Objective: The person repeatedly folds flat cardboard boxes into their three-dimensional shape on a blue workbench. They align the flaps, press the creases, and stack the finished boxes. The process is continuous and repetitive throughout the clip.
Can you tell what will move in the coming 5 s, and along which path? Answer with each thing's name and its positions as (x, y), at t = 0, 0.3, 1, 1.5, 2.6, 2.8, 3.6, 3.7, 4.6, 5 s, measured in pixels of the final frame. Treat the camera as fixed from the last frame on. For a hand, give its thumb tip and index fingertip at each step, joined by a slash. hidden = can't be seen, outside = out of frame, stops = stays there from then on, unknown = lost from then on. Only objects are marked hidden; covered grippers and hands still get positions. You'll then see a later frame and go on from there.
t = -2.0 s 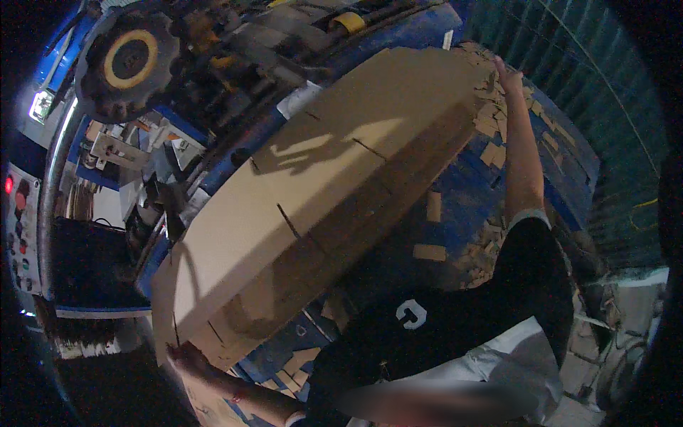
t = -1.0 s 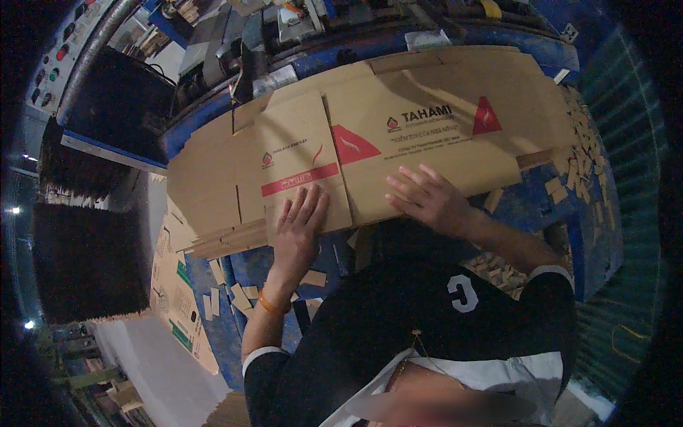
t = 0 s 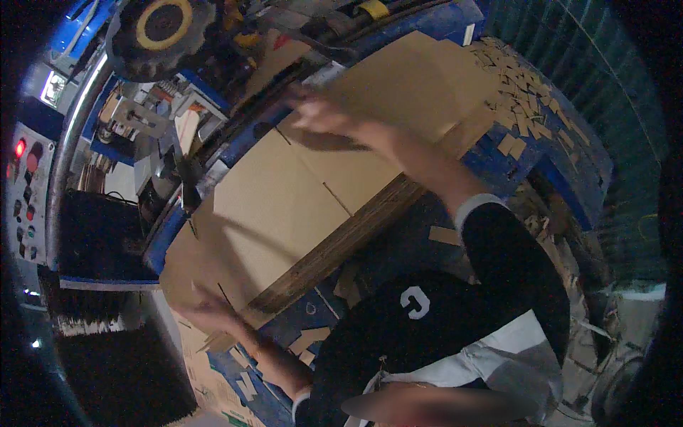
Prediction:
printed cardboard box blank: (315, 176) (315, 176) (305, 201) (318, 191) hidden hidden hidden hidden hidden hidden
printed cardboard box blank: hidden hidden hidden (194, 290) (309, 170) (304, 168) (293, 193) (299, 206) (279, 165) (254, 94)
left hand: (193, 282)/(171, 301) (207, 313)/(196, 325) (231, 305)/(220, 298) (285, 278)/(283, 251) (209, 315)/(198, 328) (194, 333)/(193, 336) (181, 323)/(181, 315) (196, 328)/(191, 322) (233, 234)/(231, 208) (204, 231)/(174, 222)
right hand: (316, 98)/(310, 82) (492, 70)/(498, 63) (380, 232)/(355, 227) (372, 232)/(350, 229) (449, 56)/(460, 53) (448, 46)/(463, 47) (464, 43)/(464, 38) (468, 67)/(469, 44) (327, 181)/(306, 172) (282, 125)/(282, 110)

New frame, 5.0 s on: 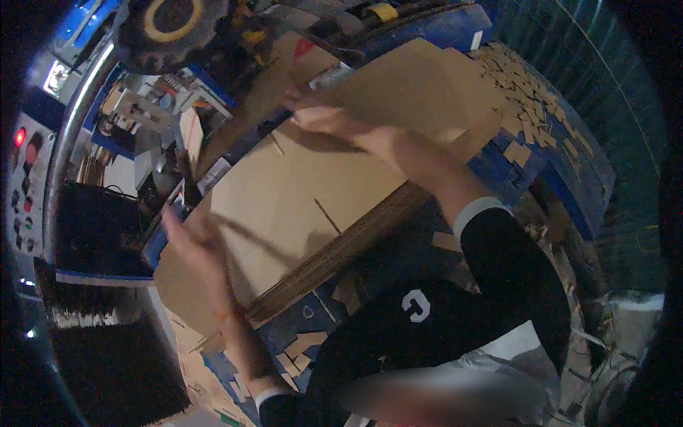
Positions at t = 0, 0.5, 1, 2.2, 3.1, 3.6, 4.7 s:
printed cardboard box blank: (315, 187) (305, 187) (299, 198) (309, 226) (279, 145) (282, 56) hidden
printed cardboard box blank: hidden hidden hidden hidden (308, 216) (308, 182) (331, 206)
left hand: (205, 230)/(174, 219) (196, 322)/(188, 327) (198, 319)/(188, 326) (217, 327)/(206, 320) (215, 202)/(200, 178) (183, 298)/(168, 301) (261, 314)/(243, 303)
right hand: (289, 124)/(289, 109) (493, 71)/(500, 71) (512, 34)/(522, 29) (441, 181)/(431, 155) (314, 165)/(296, 154) (442, 86)/(446, 78) (408, 229)/(387, 219)

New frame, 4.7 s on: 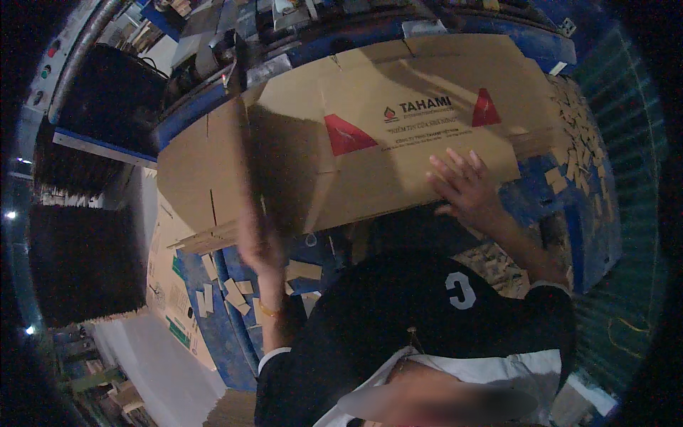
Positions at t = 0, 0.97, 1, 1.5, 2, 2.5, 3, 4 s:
printed cardboard box blank: (374, 144) (333, 45) (332, 44) hidden hidden hidden hidden hidden
printed cardboard box blank: (197, 171) (197, 171) (197, 171) (373, 111) (349, 120) (340, 105) (389, 142) (370, 129)
left hand: (268, 223)/(254, 205) (267, 85)/(249, 62) (268, 87)/(241, 64) (224, 197)/(192, 207) (213, 193)/(182, 206) (176, 200)/(174, 194) (292, 219)/(293, 192) (296, 193)/(268, 146)
right hand: (445, 194)/(431, 176) (377, 60)/(370, 46) (374, 52)/(369, 36) (561, 112)/(568, 112) (536, 115)/(554, 116) (540, 91)/(552, 88) (440, 204)/(423, 192) (487, 84)/(492, 88)

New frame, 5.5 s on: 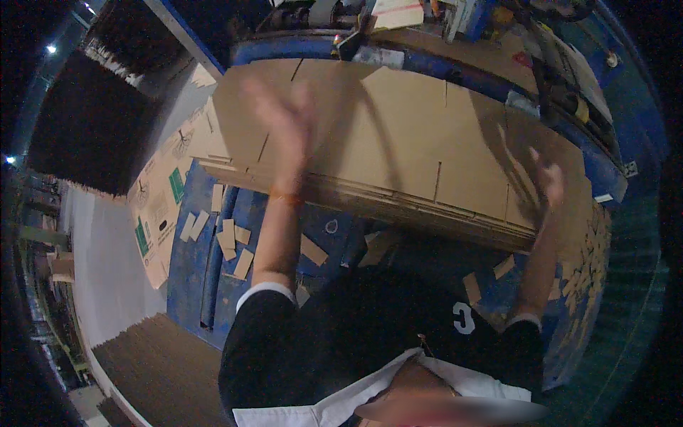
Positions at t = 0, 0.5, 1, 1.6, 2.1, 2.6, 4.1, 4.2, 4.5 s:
printed cardboard box blank: (395, 139) (445, 144) (450, 172) (454, 168) (447, 78) hidden hidden hidden hidden
printed cardboard box blank: hidden hidden hidden (279, 112) (279, 112) (424, 135) (440, 182) (440, 182) (444, 173)
left hand: (309, 90)/(257, 79) (225, 112)/(194, 112) (250, 142)/(244, 132) (345, 183)/(373, 164) (372, 88)/(363, 47) (245, 126)/(225, 127) (342, 207)/(370, 192) (341, 209)/(370, 192) (348, 196)/(378, 179)
right hand: (539, 153)/(553, 137) (577, 239)/(580, 241) (592, 244)/(612, 232) (455, 231)/(448, 211) (442, 108)/(440, 97) (518, 176)/(539, 169) (444, 240)/(444, 215) (445, 239)/(444, 214) (459, 225)/(455, 203)

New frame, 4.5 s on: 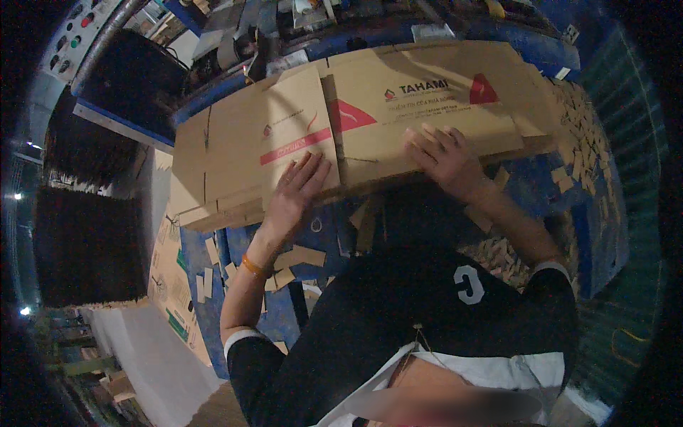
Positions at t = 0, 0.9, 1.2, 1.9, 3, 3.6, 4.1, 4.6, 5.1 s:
printed cardboard box blank: (379, 123) (351, 19) hidden hidden hidden hidden hidden hidden hidden
printed cardboard box blank: (216, 155) (216, 155) (216, 155) (387, 97) (363, 131) (401, 96) (407, 90) (373, 117) (389, 128)
left hand: (312, 189)/(328, 160) (283, 106)/(253, 83) (214, 190)/(192, 203) (206, 201)/(187, 197) (193, 200)/(180, 200) (186, 177)/(169, 190) (173, 188)/(163, 180) (197, 192)/(191, 186) (319, 192)/(333, 165)
right hand: (427, 163)/(411, 145) (384, 52)/(391, 39) (476, 60)/(484, 52) (504, 53)/(510, 58) (543, 62)/(549, 65) (528, 74)/(533, 74) (604, 156)/(602, 158) (556, 94)/(567, 82) (445, 185)/(428, 173)

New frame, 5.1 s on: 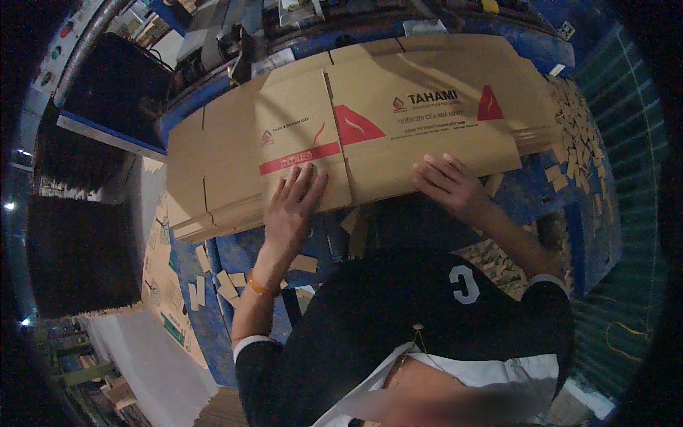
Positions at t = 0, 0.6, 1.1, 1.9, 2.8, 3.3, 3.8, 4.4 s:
printed cardboard box blank: (379, 133) (350, 57) (336, 16) hidden hidden hidden hidden hidden
printed cardboard box blank: (213, 160) (213, 160) (213, 160) (343, 94) (380, 124) (343, 48) hidden hidden
printed cardboard box blank: hidden hidden hidden hidden (214, 157) (214, 157) (358, 112) (401, 112)
left hand: (307, 200)/(322, 173) (280, 88)/(278, 60) (233, 134)/(189, 159) (150, 197)/(146, 191) (299, 199)/(310, 173) (266, 87)/(262, 58) (203, 200)/(174, 206) (169, 206)/(158, 210)
right hand: (437, 191)/(420, 179) (389, 94)/(379, 82) (405, 55)/(408, 37) (528, 102)/(549, 102) (429, 177)/(411, 167) (369, 75)/(357, 63) (513, 66)/(517, 61) (555, 95)/(562, 106)

